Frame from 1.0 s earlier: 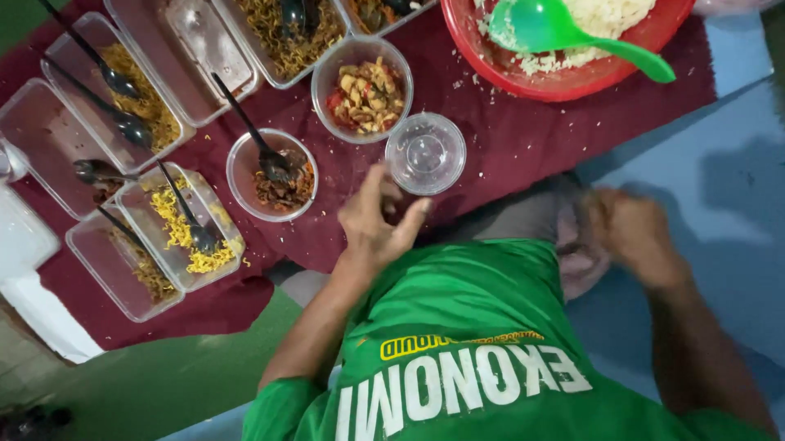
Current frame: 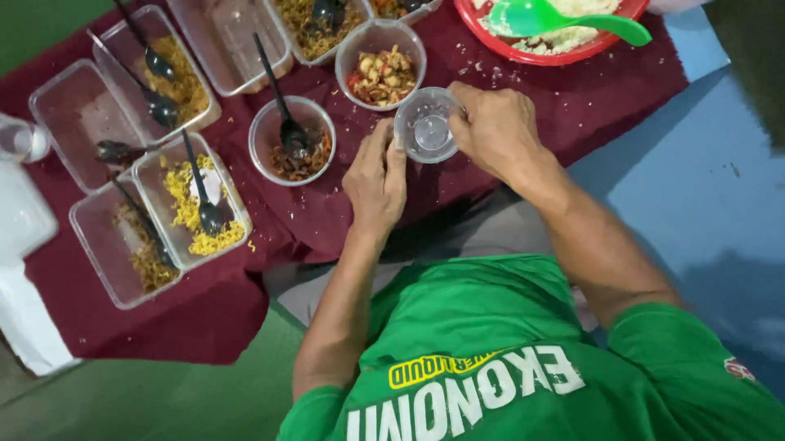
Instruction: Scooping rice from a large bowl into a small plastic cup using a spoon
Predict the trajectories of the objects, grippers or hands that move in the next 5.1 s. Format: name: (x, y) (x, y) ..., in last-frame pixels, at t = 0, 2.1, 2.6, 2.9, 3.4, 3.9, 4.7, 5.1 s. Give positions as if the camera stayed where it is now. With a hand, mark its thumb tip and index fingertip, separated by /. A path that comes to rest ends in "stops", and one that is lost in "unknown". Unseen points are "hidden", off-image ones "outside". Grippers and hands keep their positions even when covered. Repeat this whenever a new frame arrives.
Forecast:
green plastic rice spoon: (552, 20) outside outside outside (522, 6) outside (568, 3) (535, 42)
left hand: (394, 143)/(394, 122) (415, 145)/(406, 125) (416, 144)/(405, 122) (415, 146)/(405, 123) (417, 144)/(405, 119) (437, 138)/(427, 109) (440, 143)/(404, 108) (442, 144)/(402, 107)
right hand: (456, 112)/(456, 106) outside/(583, 11) unknown

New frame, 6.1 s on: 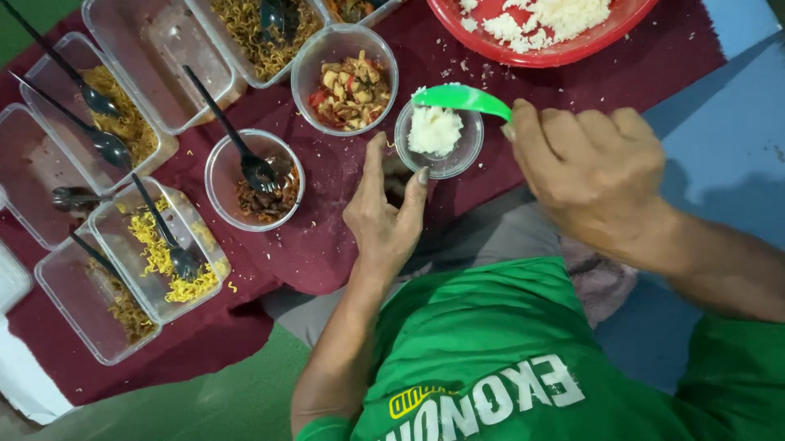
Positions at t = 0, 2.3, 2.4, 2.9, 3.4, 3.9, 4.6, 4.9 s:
green plastic rice spoon: (472, 99) hidden outside outside outside outside (478, 105) (468, 112)
left hand: (420, 172)/(377, 138) (425, 181)/(395, 144) (425, 181)/(396, 145) (429, 180)/(394, 141) (428, 180)/(398, 143) (428, 181)/(403, 145) (428, 181)/(387, 137) (435, 183)/(397, 141)

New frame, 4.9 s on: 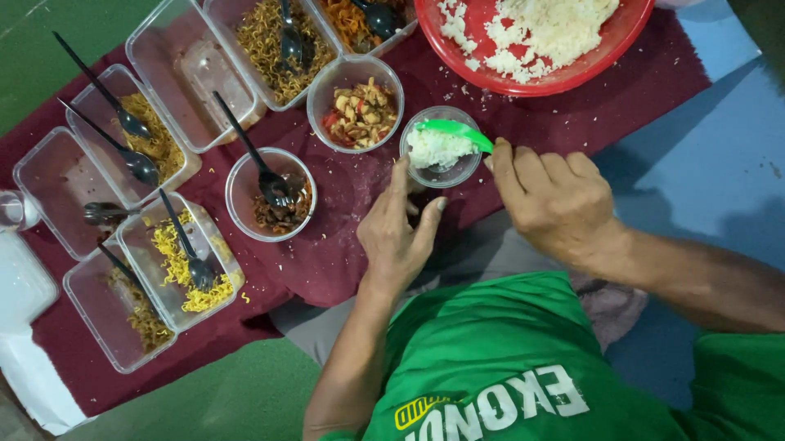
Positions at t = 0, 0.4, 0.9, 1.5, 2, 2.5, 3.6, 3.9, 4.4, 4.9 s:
green plastic rice spoon: (466, 132) (471, 114) (471, 111) (472, 116) (485, 113) (452, 105) (458, 126) (465, 120) (426, 163) (412, 167)
small clear plastic cup: (440, 148) (442, 147) (441, 148) (439, 148) (444, 148) (438, 158) (405, 179) (405, 179) (407, 172) (408, 172)
left hand: (438, 198)/(402, 159) (441, 200)/(408, 159) (435, 205)/(402, 169) (432, 209)/(402, 169) (432, 202)/(391, 163) (436, 200)/(382, 158) (437, 219)/(357, 163) (434, 216)/(354, 165) (432, 211)/(355, 161) (431, 213)/(362, 161)
right hand: (504, 153)/(499, 146) (505, 138)/(510, 136) (490, 150)/(512, 135) (502, 137)/(519, 138) (514, 137)/(527, 129) (476, 134)/(482, 130) (487, 148)/(487, 146) (491, 150)/(490, 132) (463, 148)/(460, 148) (473, 144)/(446, 153)

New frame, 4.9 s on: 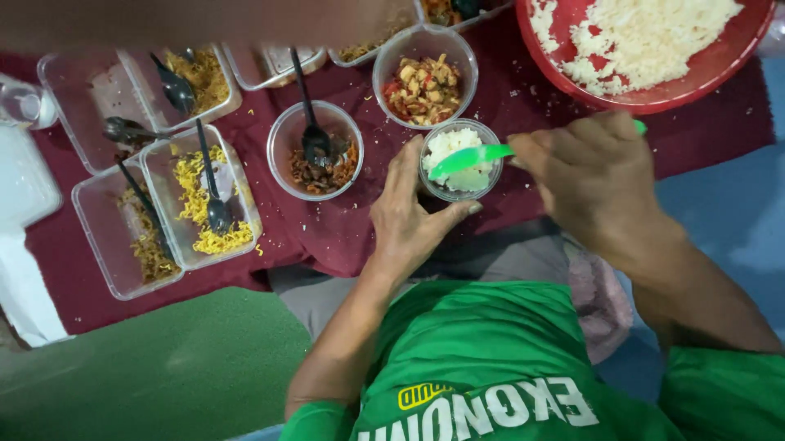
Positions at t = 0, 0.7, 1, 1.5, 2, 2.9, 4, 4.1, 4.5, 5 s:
green plastic rice spoon: (476, 156) (574, 75) outside outside outside hidden outside outside (606, 6) (610, 10)
left hand: (476, 206)/(420, 139) (473, 204)/(414, 139) (472, 205)/(416, 141) (467, 199)/(412, 140) (463, 201)/(411, 143) (469, 204)/(422, 146) (467, 203)/(428, 151) stops
right hand: (546, 147)/(517, 150) (617, 102)/(616, 107) (718, 12)/(724, 19) outside outside unknown

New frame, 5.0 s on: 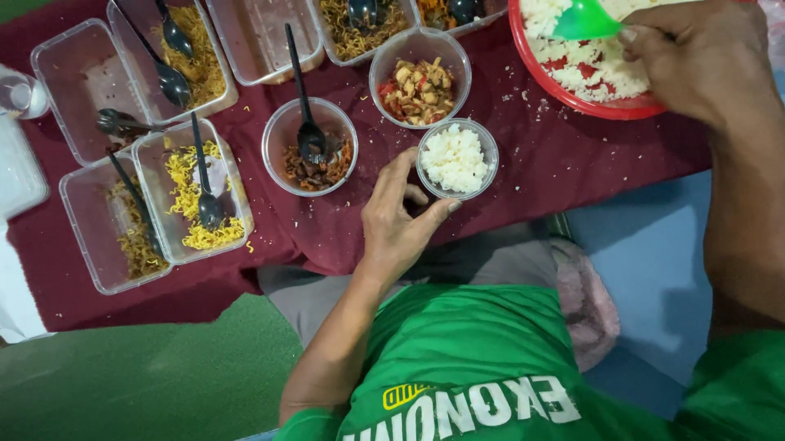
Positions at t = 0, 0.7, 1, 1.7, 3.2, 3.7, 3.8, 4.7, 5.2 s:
green plastic rice spoon: (594, 21) (636, 25) (645, 35) (521, 135) (641, 27) (640, 18) (635, 18) (591, 12) outside
right hand: (630, 32)/(628, 32) (669, 40)/(656, 51) (683, 49)/(668, 64) (558, 155)/(561, 147) (672, 61)/(691, 68) (677, 53)/(659, 68) (692, 50)/(666, 73) (630, 21)/(624, 47) (653, 14)/(653, 42)

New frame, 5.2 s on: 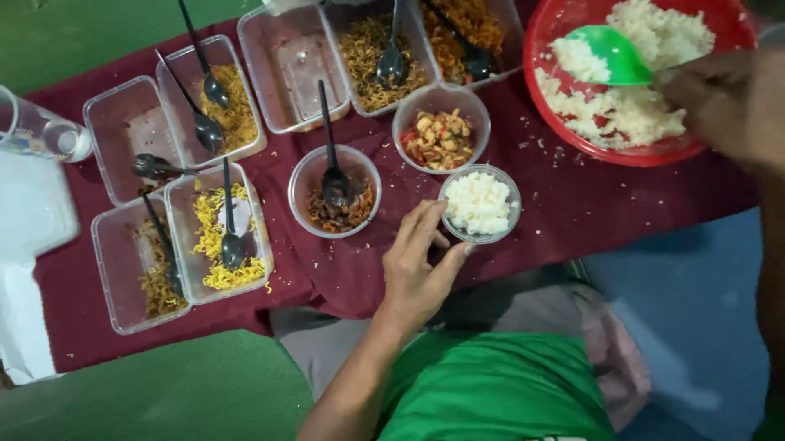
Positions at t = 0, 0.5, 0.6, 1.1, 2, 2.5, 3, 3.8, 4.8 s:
green plastic rice spoon: (621, 60) (629, 60) (630, 58) (650, 70) (500, 192) (504, 192) (516, 187) (508, 209) (477, 189)
small clear plastic cup: (480, 203) (478, 201) (477, 201) (480, 204) (477, 202) (476, 202) (477, 202) (476, 200) (450, 217)
left hand: (462, 243)/(438, 206) (463, 242)/(441, 205) (462, 240)/(441, 203) (465, 244)/(441, 205) (463, 241)/(434, 201) (465, 242)/(428, 199) (464, 241)/(430, 200) (458, 236)/(432, 195) (462, 269)/(397, 198)
right hand: (659, 76)/(660, 100) (671, 81)/(665, 89) (669, 74)/(662, 90) (688, 82)/(684, 108) (531, 224)/(540, 207) (538, 215)/(553, 215) (542, 214)/(553, 211) (546, 230)/(552, 227) (501, 218)/(501, 207)

